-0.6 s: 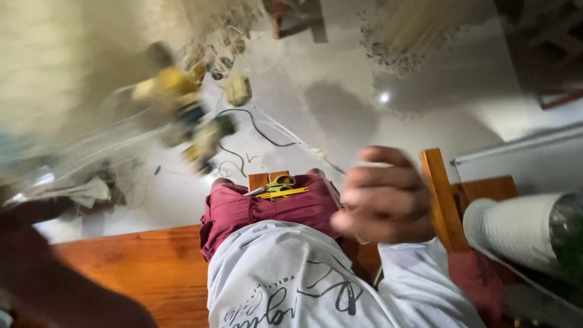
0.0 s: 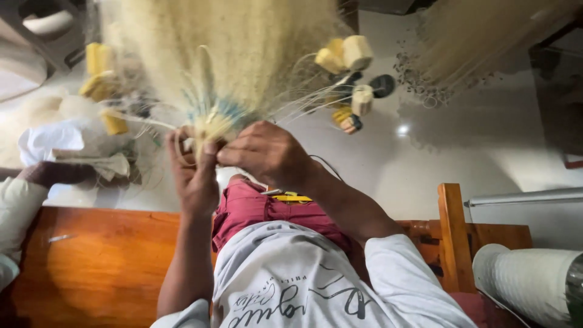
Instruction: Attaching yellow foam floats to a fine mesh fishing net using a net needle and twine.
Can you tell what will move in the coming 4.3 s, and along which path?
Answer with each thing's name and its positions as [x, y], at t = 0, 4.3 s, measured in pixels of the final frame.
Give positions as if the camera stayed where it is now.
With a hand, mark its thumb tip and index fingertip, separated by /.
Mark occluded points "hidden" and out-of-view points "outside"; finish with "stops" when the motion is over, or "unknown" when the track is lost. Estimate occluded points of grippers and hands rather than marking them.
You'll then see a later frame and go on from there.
pale mesh fishing net with foam floats: [223, 64] [161, 54]
left hand: [209, 144]/[194, 131] [86, 155]/[66, 142]
right hand: [227, 160]/[219, 157] [422, 222]/[429, 233]

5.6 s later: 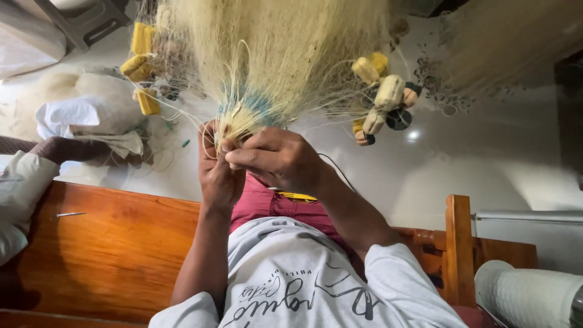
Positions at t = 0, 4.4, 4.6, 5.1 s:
pale mesh fishing net with foam floats: [264, 64] [173, 42] [153, 60] [260, 64]
left hand: [226, 146]/[220, 129] [99, 139]/[80, 123] [122, 155]/[90, 134] [237, 145]/[221, 120]
right hand: [238, 164]/[230, 161] [498, 294]/[514, 287] [361, 254]/[365, 243] [238, 170]/[239, 164]

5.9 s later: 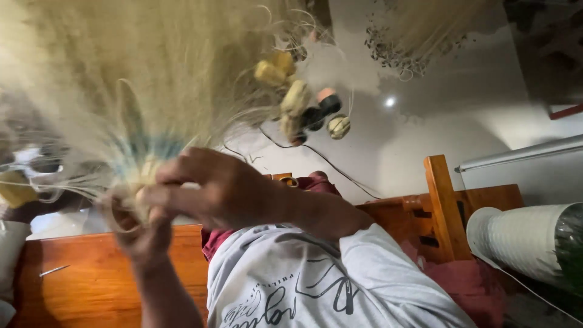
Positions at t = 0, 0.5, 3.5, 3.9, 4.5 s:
pale mesh fishing net with foam floats: [146, 82] [48, 133] [80, 84] [64, 83] [157, 87]
left hand: [158, 210]/[124, 191] outside unknown
right hand: [167, 215]/[162, 202] [279, 173]/[285, 173] [410, 121]/[418, 113] [373, 236]/[378, 241] [170, 152]/[158, 150]

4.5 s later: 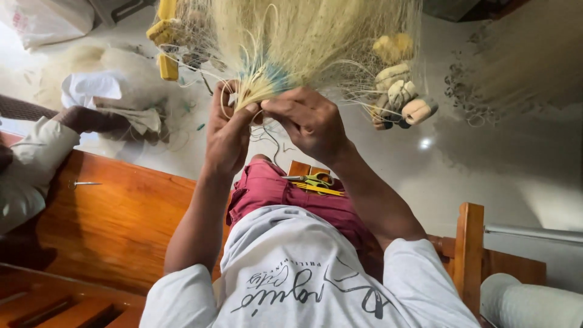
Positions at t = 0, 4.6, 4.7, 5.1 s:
pale mesh fishing net with foam floats: [282, 46] [272, 24] [272, 22] [281, 29]
right hand: [269, 110]/[262, 105] [537, 197]/[551, 208] [478, 224]/[488, 245] [296, 186]/[295, 190]

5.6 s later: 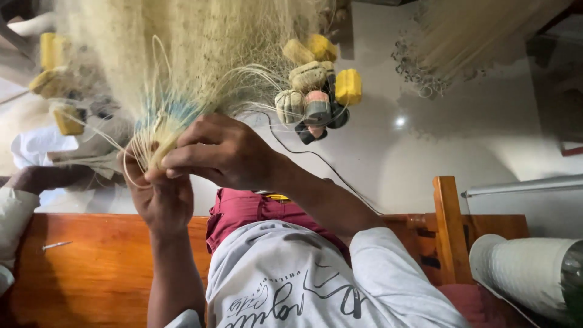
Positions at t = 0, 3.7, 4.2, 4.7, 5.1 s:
pale mesh fishing net with foam floats: [187, 64] [128, 71] [126, 68] [144, 84] [212, 76]
right hand: [174, 169]/[168, 165] [572, 161]/outside [502, 142]/[508, 141] [417, 220]/[420, 233] [230, 166]/[224, 168]

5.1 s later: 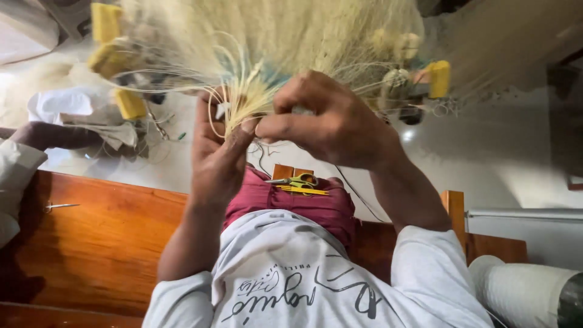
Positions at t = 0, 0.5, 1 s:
pale mesh fishing net with foam floats: [264, 46] [265, 41] [224, 34]
left hand: [245, 130]/[221, 86] [240, 161]/[203, 115] [203, 165]/[166, 132]
right hand: [270, 137]/[265, 137] [238, 136]/[237, 138] [206, 155]/[201, 158]

